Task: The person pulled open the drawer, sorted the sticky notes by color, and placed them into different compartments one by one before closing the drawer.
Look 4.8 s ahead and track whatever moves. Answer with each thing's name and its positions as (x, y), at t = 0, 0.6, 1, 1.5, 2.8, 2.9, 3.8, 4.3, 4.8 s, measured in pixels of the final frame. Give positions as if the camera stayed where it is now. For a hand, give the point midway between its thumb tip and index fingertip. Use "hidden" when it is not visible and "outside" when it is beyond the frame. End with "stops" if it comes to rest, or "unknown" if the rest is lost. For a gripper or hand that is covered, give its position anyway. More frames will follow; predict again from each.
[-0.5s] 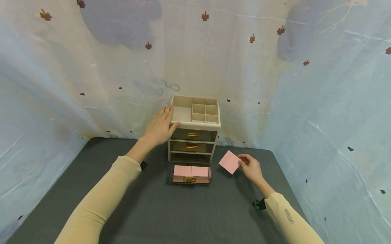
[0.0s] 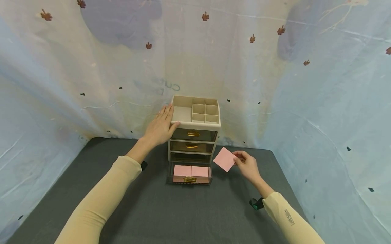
pink sticky note pad: (225, 159) (213, 158) (204, 160) (196, 164) (190, 169) stops
right hand: (231, 156) (219, 155) (210, 156) (201, 160) (192, 166) (192, 166) (191, 168) (191, 165) (201, 163)

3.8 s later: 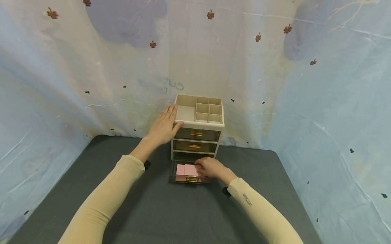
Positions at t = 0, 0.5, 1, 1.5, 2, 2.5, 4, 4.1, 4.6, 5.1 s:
translucent drawer with gold handle: (192, 174) (192, 174) (192, 174) (192, 174) (192, 174) (192, 174) (192, 170) (192, 170) (192, 167) (192, 164)
left hand: (177, 114) (175, 119) (171, 126) (177, 118) (178, 116) unknown
right hand: (193, 168) (194, 164) (204, 163) (203, 173) (194, 183) (193, 184) (192, 177) (192, 176) (192, 173) (192, 170)

